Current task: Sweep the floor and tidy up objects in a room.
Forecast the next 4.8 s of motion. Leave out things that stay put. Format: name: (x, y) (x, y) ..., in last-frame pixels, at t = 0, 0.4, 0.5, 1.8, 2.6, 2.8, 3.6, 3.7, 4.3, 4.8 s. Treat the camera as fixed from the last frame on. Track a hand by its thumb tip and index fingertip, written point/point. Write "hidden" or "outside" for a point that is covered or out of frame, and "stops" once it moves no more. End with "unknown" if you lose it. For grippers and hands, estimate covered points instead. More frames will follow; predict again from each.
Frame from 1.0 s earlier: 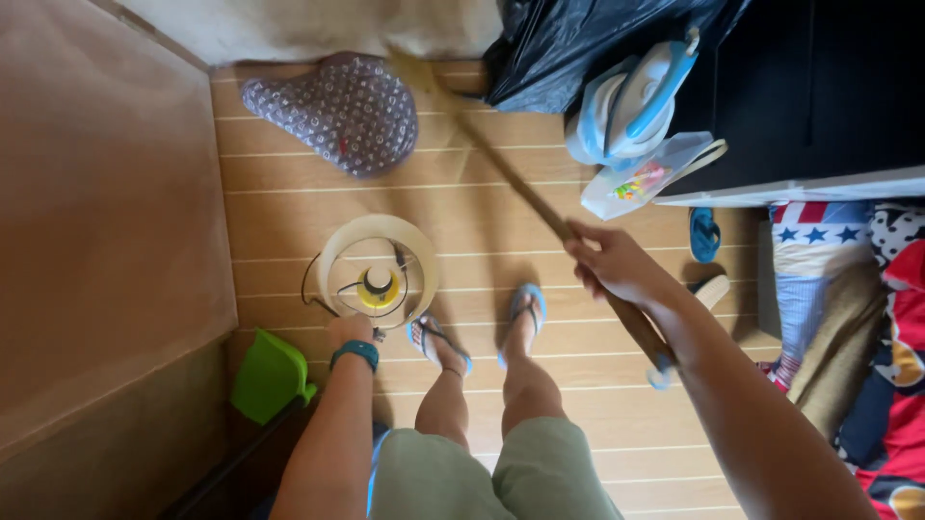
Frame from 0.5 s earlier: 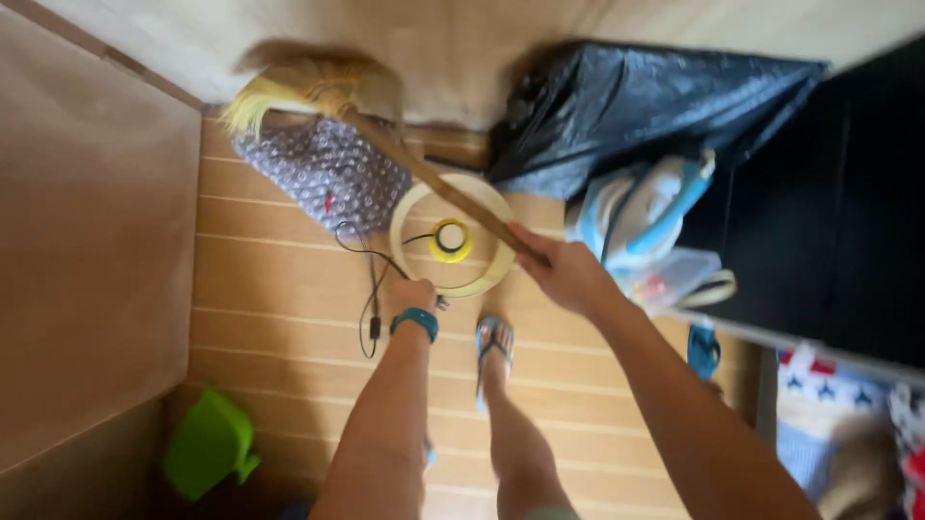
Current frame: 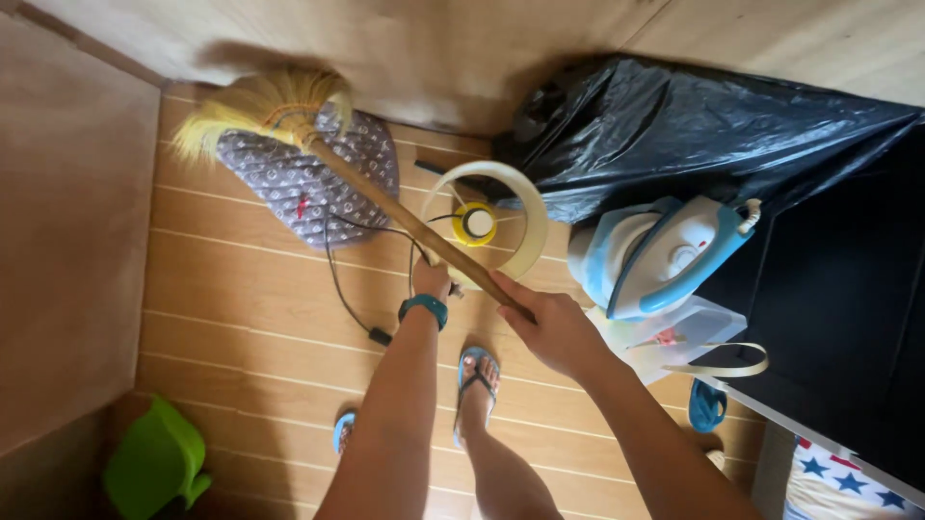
straw broom with wooden handle: (361, 185) (310, 147) (299, 146) (319, 239) (234, 452) (301, 399) (410, 493) (369, 519) outside (214, 430)
yellow lamp with cream shade: (478, 224) (489, 243) stops
brown wooden door: (69, 238) (69, 238) (69, 238) (69, 238) outside outside (118, 293) (143, 287) outside outside
green dustpan with long black handle: (156, 459) (156, 459) (156, 459) (156, 459) (156, 459) (156, 459) (156, 459) (156, 459) (156, 459) (150, 479)
left hand: (441, 260)/(440, 249) (550, 209)/(555, 198) (628, 262)/(639, 244) (312, 326)/(309, 320) outside outside outside (63, 501)/(11, 518) outside outside
right hand: (502, 313)/(496, 267) (502, 315)/(494, 257) (524, 318)/(512, 254) (410, 345)/(413, 313) outside/(342, 487) outside/(413, 485) outside outside outside outside

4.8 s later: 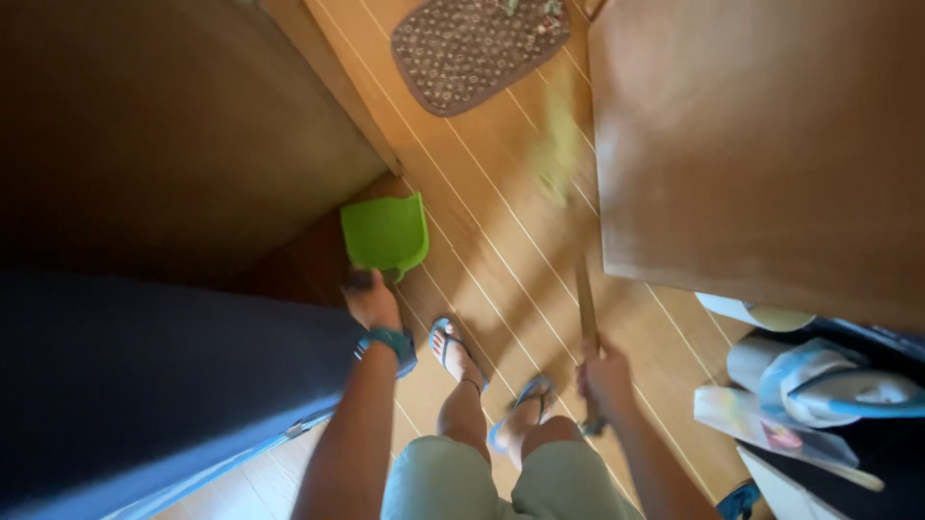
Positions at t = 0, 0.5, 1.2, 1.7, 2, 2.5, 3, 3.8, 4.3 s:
straw broom with wooden handle: (577, 246) (492, 137) (444, 67) (524, 109) outside outside outside outside outside
green dustpan with long black handle: (384, 235) (434, 256) (481, 234) (454, 145) (474, 103) (429, 69) (322, 39) (318, 64) (318, 64)
brown patterned mat with frayed edge: (477, 48) (477, 48) (477, 48) (477, 48) (477, 48) (477, 48) (477, 48) (484, 38) outside
left hand: (375, 268)/(351, 273) (447, 312)/(433, 306) (492, 294)/(477, 283) (475, 205)/(461, 194) (471, 172)/(455, 161) (448, 108)/(430, 100) (327, 40)/(310, 43) (424, 101)/(413, 116) outside
right hand: (582, 350)/(579, 350) (524, 208)/(542, 220) (512, 118)/(506, 102) (521, 120)/(525, 121) outside/(525, 10) outside outside outside outside

